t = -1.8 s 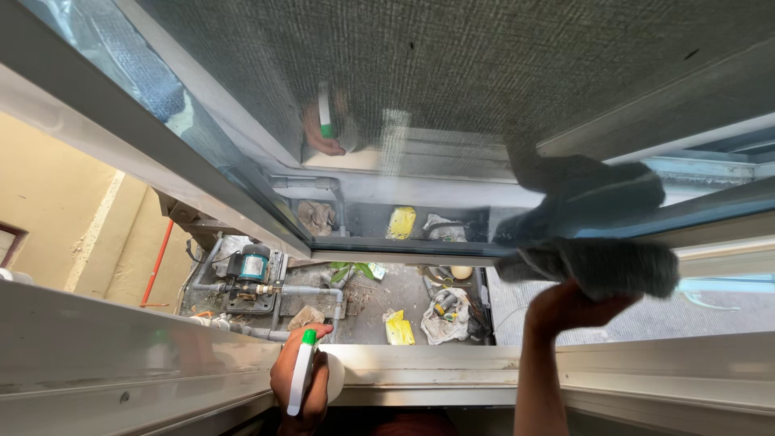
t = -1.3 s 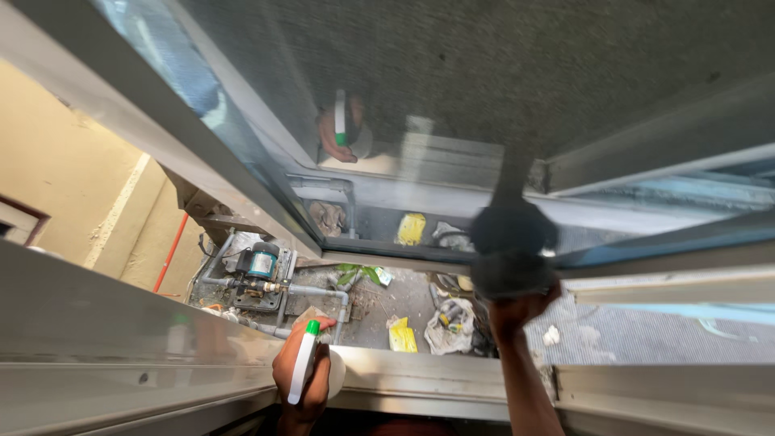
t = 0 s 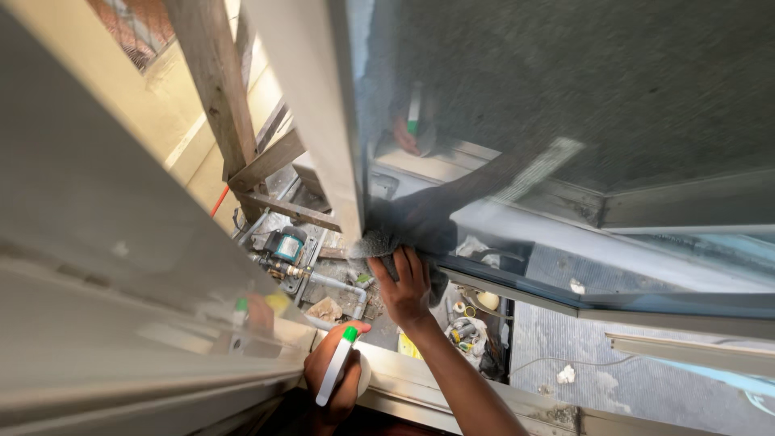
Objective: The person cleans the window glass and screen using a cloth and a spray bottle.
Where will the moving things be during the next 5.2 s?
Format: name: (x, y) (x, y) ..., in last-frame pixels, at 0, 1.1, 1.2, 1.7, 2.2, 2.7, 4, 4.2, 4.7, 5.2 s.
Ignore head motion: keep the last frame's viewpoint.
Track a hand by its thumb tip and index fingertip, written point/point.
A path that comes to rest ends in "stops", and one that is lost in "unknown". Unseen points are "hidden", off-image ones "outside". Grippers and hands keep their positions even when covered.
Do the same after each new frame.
dark gray cloth: (394, 260) (538, 296) (616, 320) (387, 253) (647, 335) (511, 324) (528, 357) (510, 366) (505, 393) (627, 364)
white spray bottle with green nozzle: (343, 367) (336, 365) (339, 366) (343, 355) (342, 353) (352, 360) (347, 365) (396, 380) (441, 426) (379, 417)
left hand: (348, 360)/(358, 326) (344, 355)/(354, 323) (345, 360)/(354, 328) (357, 345)/(369, 321) (353, 346)/(362, 319) (361, 351)/(369, 321) (356, 353)/(364, 324) (403, 370)/(413, 339) (461, 410)/(467, 386) (388, 400)/(396, 373)
right hand: (381, 268)/(368, 252) (532, 280)/(563, 282) (613, 300)/(654, 313) (374, 265)/(392, 254) (648, 311)/(667, 321) (531, 307)/(545, 308) (545, 329)/(553, 321) (530, 350)/(536, 338) (523, 383)/(528, 373) (607, 363)/(665, 383)

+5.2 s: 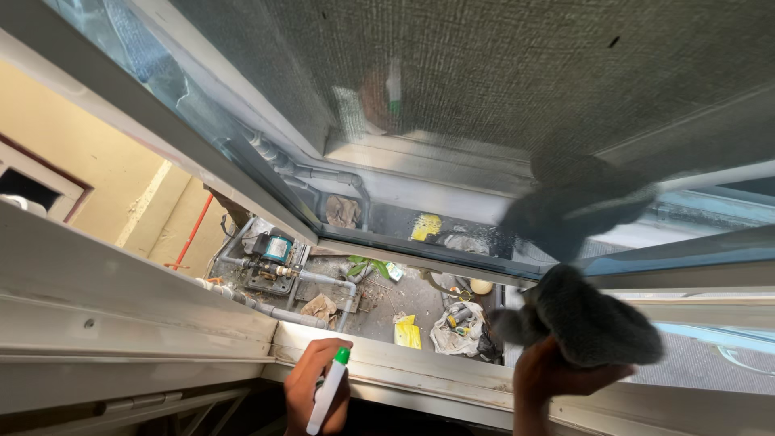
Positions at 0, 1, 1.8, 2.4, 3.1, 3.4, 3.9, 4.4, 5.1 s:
dark gray cloth: (584, 321) (417, 250) (335, 233) (587, 292) (343, 241) (498, 269) (490, 352) (497, 361) (581, 284)
white spray bottle with green nozzle: (328, 391) (327, 356) (330, 362) (325, 367) (328, 361) (326, 359) (388, 371) (354, 379) (328, 375)
left hand: (339, 374)/(343, 348) (339, 349)/(343, 322) (340, 346)/(343, 319) (338, 353)/(341, 328) (338, 349)/(345, 321) (336, 347)/(343, 319) (398, 371)/(412, 341) (366, 373)/(370, 349) (336, 361)/(332, 334)
right hand: (565, 323)/(620, 337) (399, 261)/(395, 256) (310, 253)/(303, 247) (558, 278)/(619, 287) (319, 261)/(308, 254) (476, 262)/(499, 257) (504, 342)/(522, 335) (511, 356)/(530, 348) (552, 274)/(601, 287)

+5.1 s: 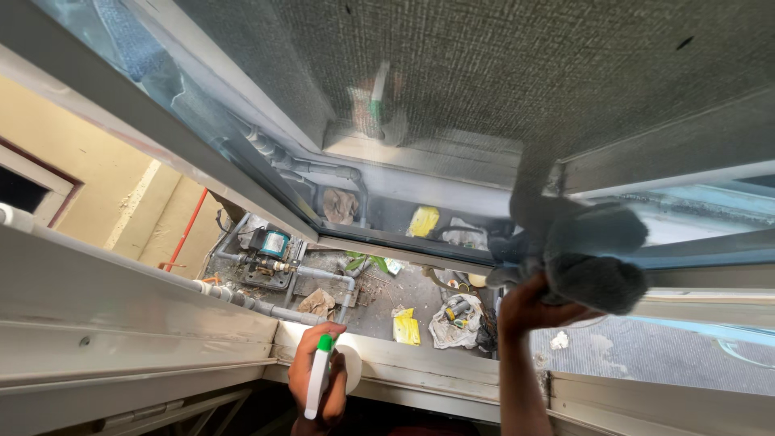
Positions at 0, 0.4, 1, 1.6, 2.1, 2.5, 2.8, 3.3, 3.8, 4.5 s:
dark gray cloth: (581, 281) (576, 289) (544, 277) (415, 260) (357, 232) (367, 261) (449, 301) (508, 351) (541, 347) (528, 271)
white spray bottle with green nozzle: (327, 374) (332, 369) (332, 353) (327, 356) (327, 356) (324, 362) (318, 363) (366, 384) (354, 391) (300, 381)
left hand: (335, 360)/(332, 332) (343, 355)/(344, 329) (341, 346)/(346, 312) (337, 348)/(340, 314) (335, 351)/(338, 315) (333, 353)/(334, 319) (329, 352)/(331, 319) (378, 373)/(388, 345) (366, 379)/(371, 351) (311, 359)/(309, 338)
right hand: (553, 271)/(602, 284) (543, 275)/(595, 291) (546, 275)/(587, 285) (384, 275)/(379, 264) (343, 252)/(340, 243) (349, 284)/(344, 257) (432, 282)/(438, 271) (513, 341)/(530, 323) (541, 341)/(569, 329) (548, 260)/(588, 268)

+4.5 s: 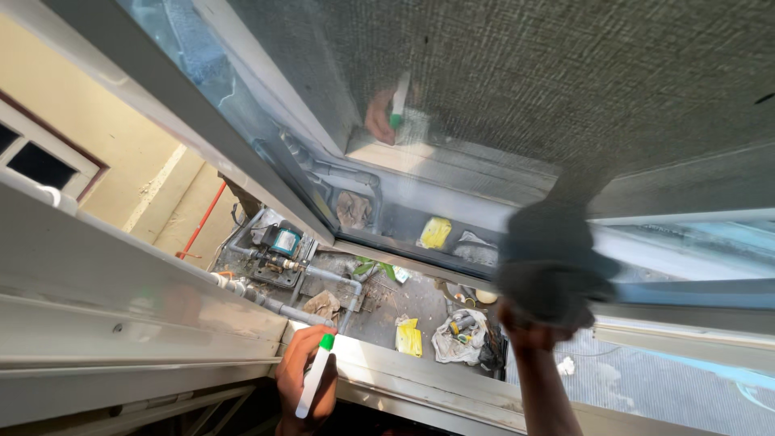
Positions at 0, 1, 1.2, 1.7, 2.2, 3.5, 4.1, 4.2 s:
dark gray cloth: (547, 294) (512, 282) (486, 259) (450, 253) (378, 248) (466, 276) (600, 326) (483, 292)
white spray bottle with green nozzle: (315, 377) (323, 377) (325, 376) (325, 368) (323, 370) (309, 352) (313, 360) (314, 359)
right hand: (569, 285)/(610, 297) (484, 282)/(495, 281) (447, 256)/(459, 256) (415, 256)/(423, 254) (343, 255)/(343, 251) (480, 281)/(522, 276) (562, 300)/(598, 317) (466, 272)/(504, 283)

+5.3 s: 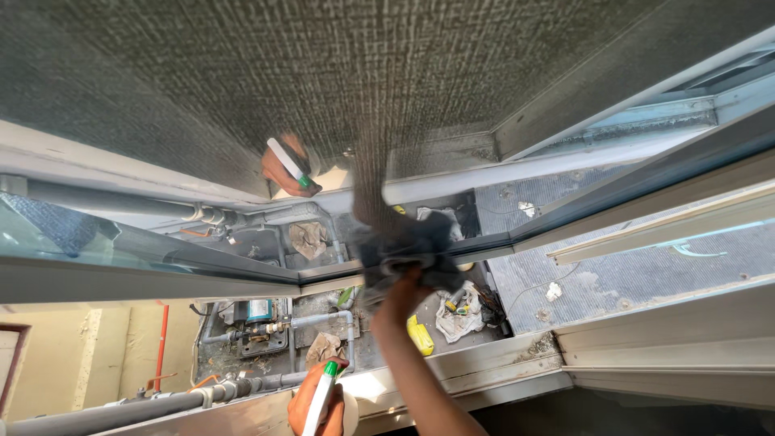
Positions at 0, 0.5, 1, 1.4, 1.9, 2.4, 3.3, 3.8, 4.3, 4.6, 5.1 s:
dark gray cloth: (406, 269) (376, 329) (532, 402) (515, 382) (606, 280) (527, 262) (520, 254) (423, 292) (378, 290) (436, 290) (344, 297)
white spray bottle with green nozzle: (326, 401) (318, 407) (434, 377) (394, 385) (330, 420) (334, 423) (343, 415) (338, 418) (337, 402) (332, 406) (322, 410)
left hand: (334, 391)/(337, 366) (327, 389)/(325, 364) (441, 380)/(459, 352) (400, 371)/(397, 348) (339, 402)/(331, 376) (339, 405)/(337, 379) (347, 401)/(348, 373) (349, 403)/(346, 374) (349, 389)/(343, 361) (344, 393)/(336, 362) (333, 397)/(328, 369)
right hand: (419, 263)/(436, 266) (391, 277)/(383, 282) (550, 400)/(532, 393) (534, 367)/(523, 363) (564, 270)/(606, 264) (524, 247)/(538, 245) (509, 245)/(531, 238) (411, 290)/(420, 274) (379, 284)/(384, 272) (388, 306)/(385, 287) (326, 313)/(323, 296)

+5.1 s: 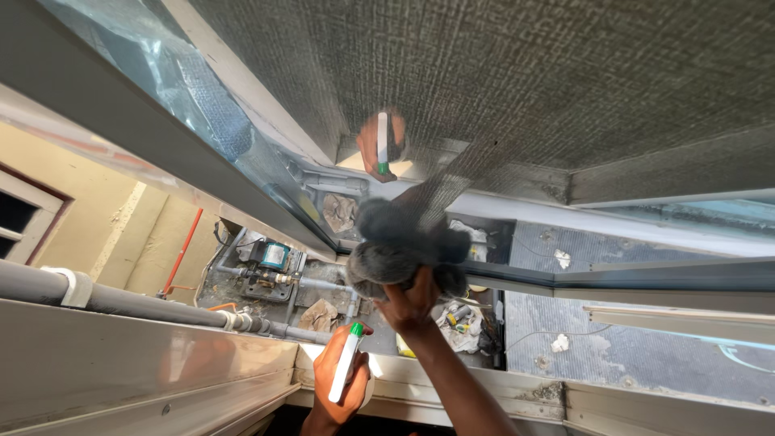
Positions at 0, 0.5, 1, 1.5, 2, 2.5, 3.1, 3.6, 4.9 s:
dark gray cloth: (397, 269) (371, 279) (361, 273) (495, 339) (505, 336) (520, 365) (567, 315) (450, 287) (507, 275)
white spray bottle with green nozzle: (348, 363) (342, 363) (339, 368) (334, 356) (385, 388) (382, 384) (349, 371) (346, 370) (340, 369)
left hand: (359, 356)/(364, 328) (358, 348)/(350, 323) (352, 356)/(353, 329) (348, 345)/(354, 320) (393, 383)/(409, 356) (393, 377)/(406, 354) (361, 360)/(369, 334) (357, 360)/(367, 334) (352, 361)/(358, 334)
right hand: (373, 278)/(380, 260) (367, 281)/(389, 264) (359, 293)/(352, 266) (499, 308)/(509, 303) (510, 329)/(522, 317) (543, 366)/(553, 359) (569, 314)/(611, 328) (433, 278)/(458, 269) (490, 279)/(522, 288)

